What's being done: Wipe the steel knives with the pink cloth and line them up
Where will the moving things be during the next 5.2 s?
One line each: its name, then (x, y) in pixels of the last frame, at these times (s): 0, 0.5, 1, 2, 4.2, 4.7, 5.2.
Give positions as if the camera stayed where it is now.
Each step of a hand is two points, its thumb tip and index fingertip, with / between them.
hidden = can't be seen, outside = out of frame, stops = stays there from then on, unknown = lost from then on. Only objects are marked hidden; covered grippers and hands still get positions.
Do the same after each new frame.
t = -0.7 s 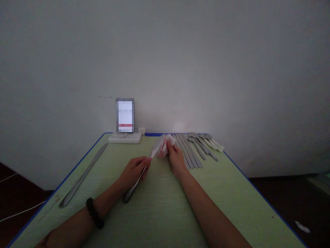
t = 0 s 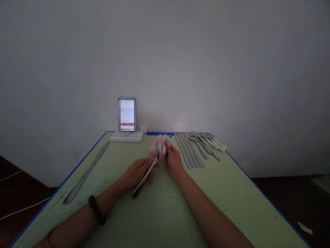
steel table knife: (151, 167) (157, 150) (162, 154) (160, 155) (166, 161) (161, 154) (168, 157)
pink and white cloth: (160, 147) (156, 148) (165, 148) (159, 150) hidden (158, 151) (167, 146)
left hand: (155, 158)/(157, 168) (155, 161)/(154, 169) (154, 160)/(151, 169) (156, 164)/(153, 175) (158, 169)/(152, 175) (154, 163)/(152, 171) (155, 165)/(149, 180)
right hand: (164, 143)/(161, 143) (161, 144)/(157, 143) (169, 146)/(170, 149) (162, 145)/(158, 149) unknown

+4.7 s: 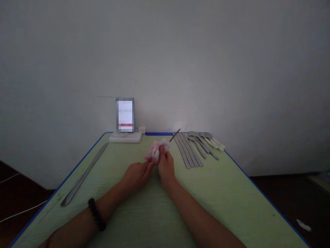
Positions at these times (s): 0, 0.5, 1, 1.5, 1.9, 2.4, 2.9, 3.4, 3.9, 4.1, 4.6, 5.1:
steel table knife: (160, 154) (166, 158) (162, 157) (169, 154) (167, 153) (159, 148) (162, 153) (167, 156) (166, 156) (161, 152) (158, 159) (142, 152)
pink and white cloth: (156, 151) (165, 146) (173, 142) (185, 140) (171, 142) (154, 150) (162, 147) (176, 141) (176, 142) (164, 145) (152, 155) (158, 163)
left hand: (152, 163)/(151, 171) (154, 165)/(147, 180) (154, 165)/(145, 179) (154, 167)/(156, 175) (156, 168)/(155, 178) (153, 160)/(149, 171) (154, 165)/(149, 175) (157, 169)/(151, 177) (154, 169)/(147, 176) (152, 164)/(147, 172) (142, 148)/(144, 151) (127, 139)/(128, 145)

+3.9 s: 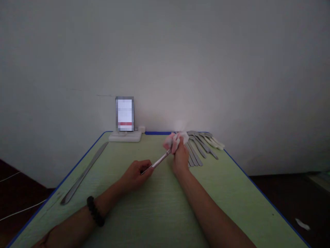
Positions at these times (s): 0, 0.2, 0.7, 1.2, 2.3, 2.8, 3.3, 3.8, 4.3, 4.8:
steel table knife: (166, 155) (161, 151) (157, 157) (142, 151) (138, 160) (161, 161) (170, 154) (175, 154) (177, 152) (177, 150)
pink and white cloth: (175, 141) (164, 144) (151, 154) (158, 162) (151, 168) stops
left hand: (153, 167)/(147, 174) (152, 163)/(147, 171) (141, 147)/(144, 149) (127, 138)/(128, 144) (135, 143)/(138, 150) (164, 140)/(164, 149) (172, 144)/(170, 140) (176, 152)/(173, 141) (178, 150)/(175, 139) (176, 146)/(174, 138)
right hand: (178, 137)/(169, 144) (170, 138)/(165, 150) (151, 151)/(153, 158) (154, 160)/(159, 166) (156, 153)/(154, 148) (186, 145)/(182, 144) (189, 148)/(185, 148) (186, 152)/(184, 145) stops

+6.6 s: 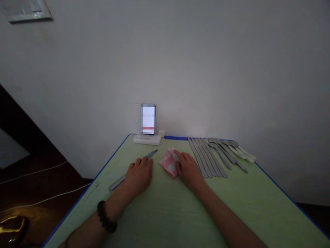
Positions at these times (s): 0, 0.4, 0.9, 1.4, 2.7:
steel table knife: (134, 169) (148, 167) (164, 165) (167, 157) (172, 163)
pink and white cloth: (170, 163) (176, 160) (187, 155) (188, 153) (182, 157)
left hand: (148, 168)/(150, 160) (140, 170)/(142, 168) (154, 170)/(156, 168) (162, 162)/(163, 161) (169, 172)/(171, 166)
right hand: (177, 162)/(173, 150) (182, 161)/(180, 159) (187, 155)/(187, 152) (189, 155)/(189, 150) (187, 152)/(182, 151)

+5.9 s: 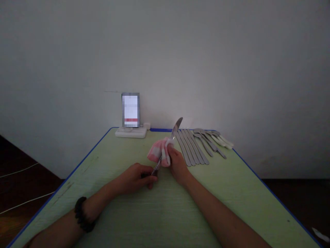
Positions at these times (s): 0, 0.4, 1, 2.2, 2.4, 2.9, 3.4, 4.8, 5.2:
left hand: (157, 179)/(151, 186) (157, 177)/(149, 187) (156, 164)/(154, 164) (155, 169)/(151, 177) (155, 168)/(150, 177) (155, 168)/(149, 177) (154, 166)/(154, 168) (153, 164)/(153, 171) (154, 163)/(151, 172)

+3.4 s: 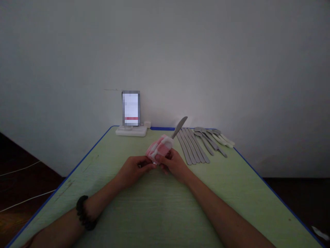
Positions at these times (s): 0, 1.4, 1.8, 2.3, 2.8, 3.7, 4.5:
pink and white cloth: (159, 149) (159, 150) (159, 149) (160, 149) (158, 151) (171, 144) (161, 148)
left hand: (155, 164)/(155, 167) (154, 162)/(153, 169) (154, 162)/(151, 171) (155, 164)/(150, 174) (156, 167)/(149, 177) (155, 166)/(155, 169) (155, 163)/(150, 175)
right hand: (155, 156)/(158, 154) (154, 156)/(156, 161) (155, 155)/(157, 161) (160, 148)/(158, 159) (156, 151)/(157, 161) (170, 141)/(168, 150) (164, 144)/(161, 155)

